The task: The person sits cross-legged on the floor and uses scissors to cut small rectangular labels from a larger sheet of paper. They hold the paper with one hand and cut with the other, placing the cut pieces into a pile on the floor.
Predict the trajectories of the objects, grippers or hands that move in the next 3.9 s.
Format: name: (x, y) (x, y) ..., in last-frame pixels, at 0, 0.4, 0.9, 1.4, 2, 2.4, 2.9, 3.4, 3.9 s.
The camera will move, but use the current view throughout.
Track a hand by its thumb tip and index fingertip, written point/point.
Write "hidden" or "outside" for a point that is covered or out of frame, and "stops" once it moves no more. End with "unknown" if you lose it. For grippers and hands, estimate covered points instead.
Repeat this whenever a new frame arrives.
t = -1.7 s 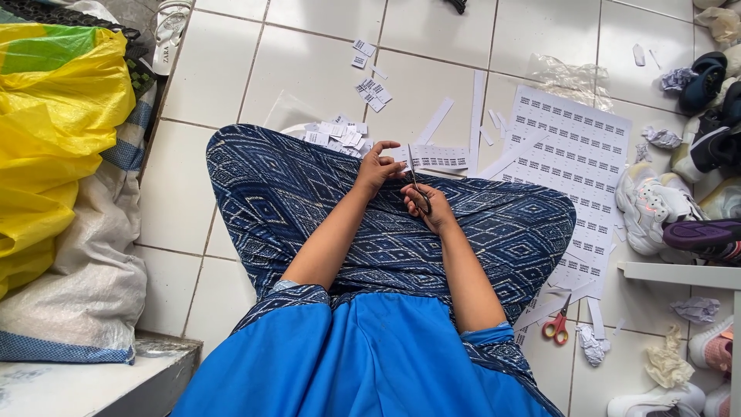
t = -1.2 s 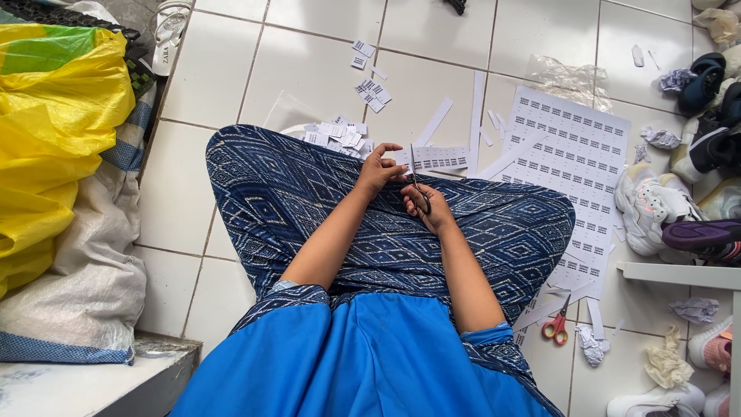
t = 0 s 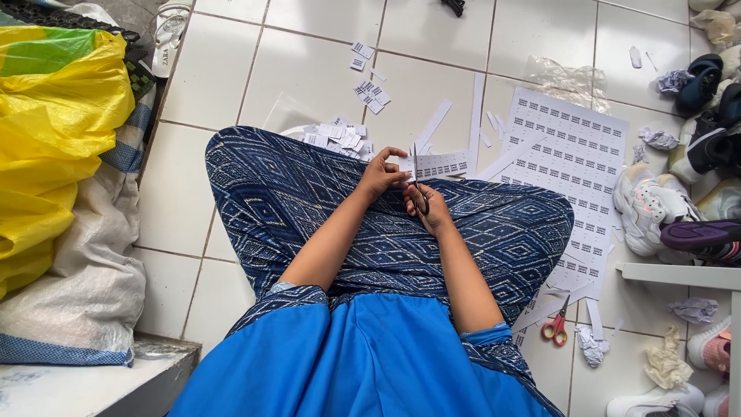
printed paper label strip: (434, 166) (435, 167) (432, 166) (432, 166) (432, 166) (431, 167) (405, 138) (413, 149) (417, 153)
left hand: (410, 176)/(405, 155) (410, 176)/(406, 155) (369, 145)/(355, 127) (393, 171)/(394, 160) (403, 187)/(408, 172) (404, 179)/(409, 165) (384, 157)/(380, 149) (380, 159)/(380, 144) (374, 164)/(375, 151)

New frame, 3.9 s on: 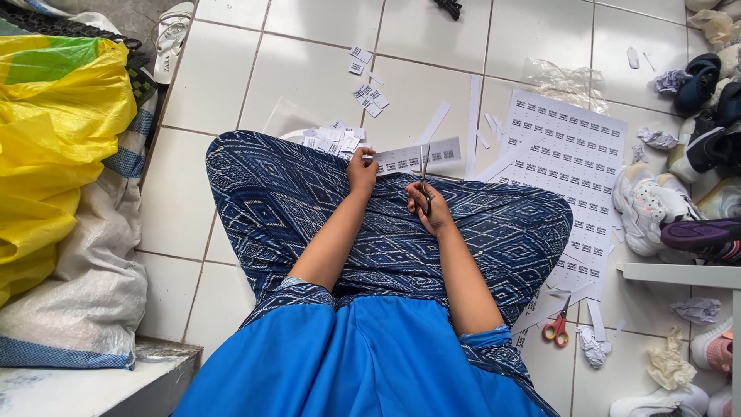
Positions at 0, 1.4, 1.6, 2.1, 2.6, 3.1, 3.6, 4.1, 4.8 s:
black-handled scissors: (423, 183) (419, 183) (416, 175) (267, 321) (321, 360) (295, 356) (287, 354) (441, 135) (412, 196)
printed paper label strip: (417, 155) (418, 170) (419, 172) (421, 173) (417, 171) (419, 171) (422, 170) (414, 166) (411, 131)
left hand: (375, 167)/(375, 154) (385, 169)/(380, 156) (386, 171)/(381, 157) (383, 171)/(380, 160) (382, 170)/(380, 159) (383, 171)/(380, 160) (382, 169)/(380, 159) (384, 161)/(383, 158) (385, 148)/(382, 128)
right hand: (408, 185)/(408, 185) (403, 191)/(405, 181) (395, 189)/(407, 172) (303, 285)/(311, 302) (324, 336)/(328, 330) (306, 319)/(318, 337) (340, 322)/(341, 318) (412, 181)/(435, 151) (405, 202)/(403, 201)

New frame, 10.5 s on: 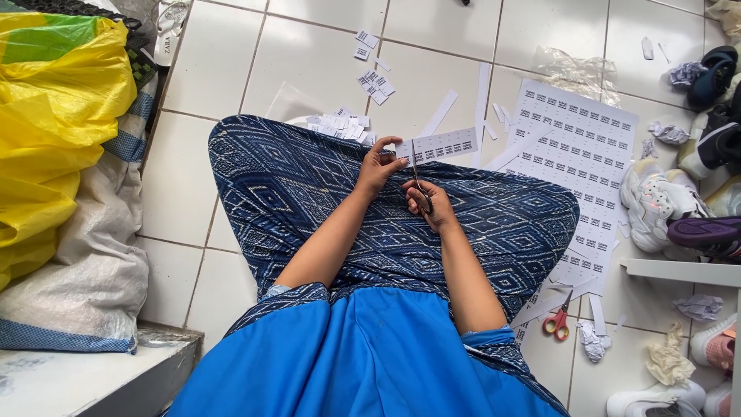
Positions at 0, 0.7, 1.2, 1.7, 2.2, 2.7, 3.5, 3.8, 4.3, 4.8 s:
black-handled scissors: (418, 182) (418, 182) (418, 182) (418, 182) (418, 182) (418, 183) (428, 176) (430, 175) (442, 151) (418, 159)
left hand: (410, 162)/(402, 138) (412, 165)/(404, 140) (410, 163)/(402, 155) (412, 162)/(406, 159) (411, 167)/(405, 163) (412, 165)/(403, 164) (350, 136)/(317, 136) (395, 158)/(399, 147) (394, 201)/(386, 188) (388, 174)/(362, 176)
right hand: (407, 188)/(405, 184) (408, 187)/(406, 186) (407, 186)/(406, 186) (406, 187)/(407, 188) (407, 184)/(407, 188) (406, 184)/(408, 189) (415, 182)/(411, 181) (418, 180)/(413, 179) (417, 158)/(427, 153) (411, 178)/(417, 172)

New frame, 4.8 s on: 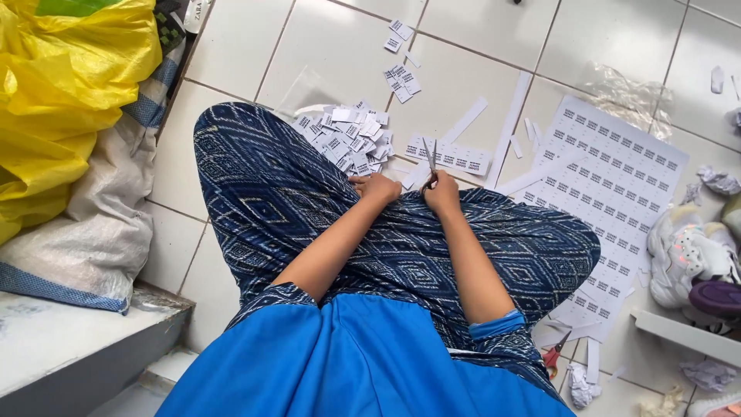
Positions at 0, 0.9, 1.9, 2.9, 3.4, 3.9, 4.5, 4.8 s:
black-handled scissors: (433, 169) (433, 155) (436, 155) (442, 159) (446, 155) (444, 156) (455, 156) (460, 157)
clear plastic bag with orange print: (318, 107) (326, 101) (335, 87) (340, 99) (356, 93) (360, 109) (299, 68) (297, 71)
pile of cut paper labels: (348, 136) (346, 100) (356, 81) (361, 91) (371, 70) (369, 72) (380, 56) (373, 51)
left hand: (398, 182)/(372, 179) (379, 129)/(329, 130) (389, 120)/(335, 114) (343, 147)/(346, 146) (372, 117)/(371, 112) (367, 154)/(355, 149) (329, 77)/(324, 72) (343, 110)/(337, 84)
right hand: (422, 188)/(430, 182) (421, 168)/(426, 161) (423, 168)/(428, 161) (429, 169)/(435, 161) (432, 164)/(437, 157) (430, 167)/(435, 161) (441, 166)/(445, 159) (446, 167)/(454, 160)

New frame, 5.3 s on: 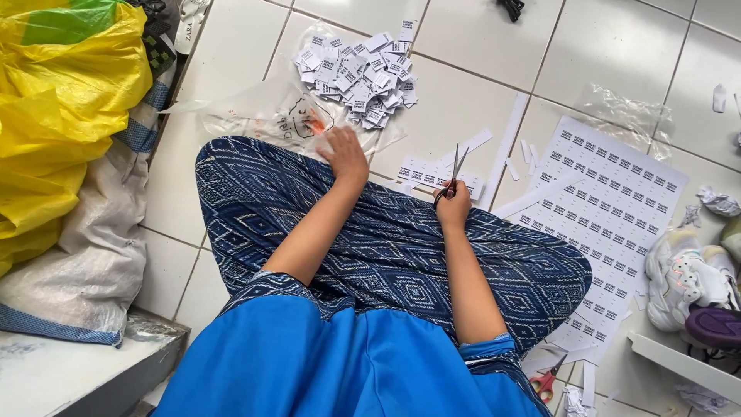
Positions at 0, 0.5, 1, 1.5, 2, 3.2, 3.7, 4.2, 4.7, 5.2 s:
black-handled scissors: (452, 182) (454, 183) (451, 185) (449, 182) (451, 184) (447, 181) (449, 177) (439, 180) (420, 198) (423, 193)
printed paper label strip: (441, 178) (441, 178) (441, 178) (441, 178) (441, 178) (431, 161) (432, 161) (430, 160) (436, 149) (447, 152)
left hand: (351, 150)/(344, 129) (366, 160)/(344, 134) (358, 144)/(330, 127) (410, 185)/(410, 153) (412, 182)/(407, 150) (399, 160)/(396, 145) (400, 160)/(396, 144) (400, 161)/(396, 143) (402, 155)/(399, 134) (408, 161)/(404, 142)
right hand: (435, 193)/(444, 186) (437, 193)/(444, 186) (434, 194)/(442, 187) (433, 193)/(446, 183) (431, 192)/(441, 182) (427, 191)/(442, 173) (430, 188)/(442, 175) (415, 195)/(433, 183) (402, 207)/(410, 204) (409, 196)/(410, 193)

